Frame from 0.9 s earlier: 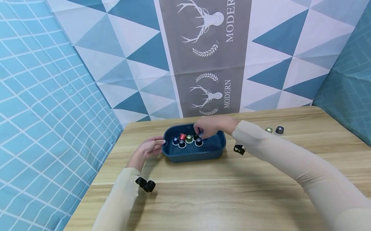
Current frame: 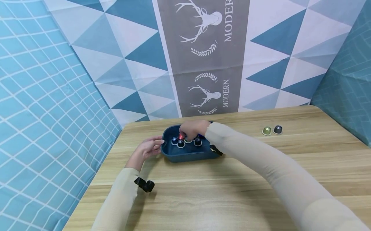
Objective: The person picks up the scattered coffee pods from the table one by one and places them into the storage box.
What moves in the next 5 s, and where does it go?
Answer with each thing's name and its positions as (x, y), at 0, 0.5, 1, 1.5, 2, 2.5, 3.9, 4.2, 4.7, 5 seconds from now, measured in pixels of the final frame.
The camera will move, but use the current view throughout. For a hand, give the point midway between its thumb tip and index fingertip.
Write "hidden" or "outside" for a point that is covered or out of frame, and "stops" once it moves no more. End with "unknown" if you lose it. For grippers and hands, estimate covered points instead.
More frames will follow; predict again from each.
right hand: (183, 139) (183, 140) (190, 139) (202, 135) (219, 129) (242, 127) (263, 131) stops

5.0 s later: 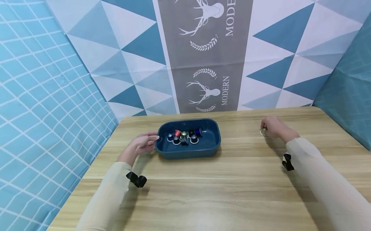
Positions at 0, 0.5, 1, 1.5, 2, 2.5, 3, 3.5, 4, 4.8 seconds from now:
light green coffee pod: (263, 132) (262, 131) (262, 131) (262, 130) (262, 130) (257, 129) (253, 129) (252, 130) (247, 132) (237, 134)
right hand: (262, 131) (261, 131) (261, 132) (260, 132) (260, 133) (254, 131) (250, 132) (248, 133) (243, 135) (233, 139)

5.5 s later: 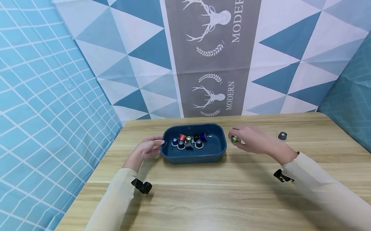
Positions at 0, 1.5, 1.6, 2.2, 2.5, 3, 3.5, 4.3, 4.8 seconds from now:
light green coffee pod: (235, 139) (206, 132) (204, 131) (199, 127) (195, 129) (193, 137) (193, 141) stops
right hand: (230, 143) (202, 137) (201, 136) (194, 132) (192, 134) (191, 136) (198, 138) (204, 139) (211, 137)

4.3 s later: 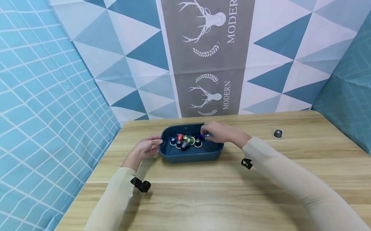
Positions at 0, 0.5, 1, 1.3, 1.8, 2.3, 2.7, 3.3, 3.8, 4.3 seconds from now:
right hand: (201, 138) (208, 135) (224, 130) (236, 128) (251, 129) (259, 129) (265, 130) (272, 132) stops

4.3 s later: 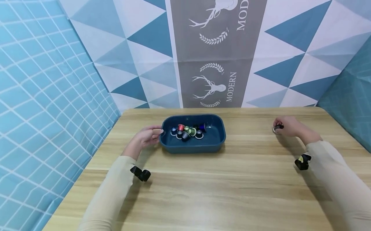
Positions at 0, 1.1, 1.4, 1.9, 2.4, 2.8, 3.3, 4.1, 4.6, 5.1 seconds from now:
dark gray coffee pod: (278, 128) (259, 120) (256, 118) (248, 117) (238, 116) (229, 116) (224, 119) (214, 121) (209, 123) (200, 128)
right hand: (274, 129) (255, 123) (250, 122) (244, 120) (232, 119) (224, 118) (219, 122) (210, 122) (203, 123) (194, 125)

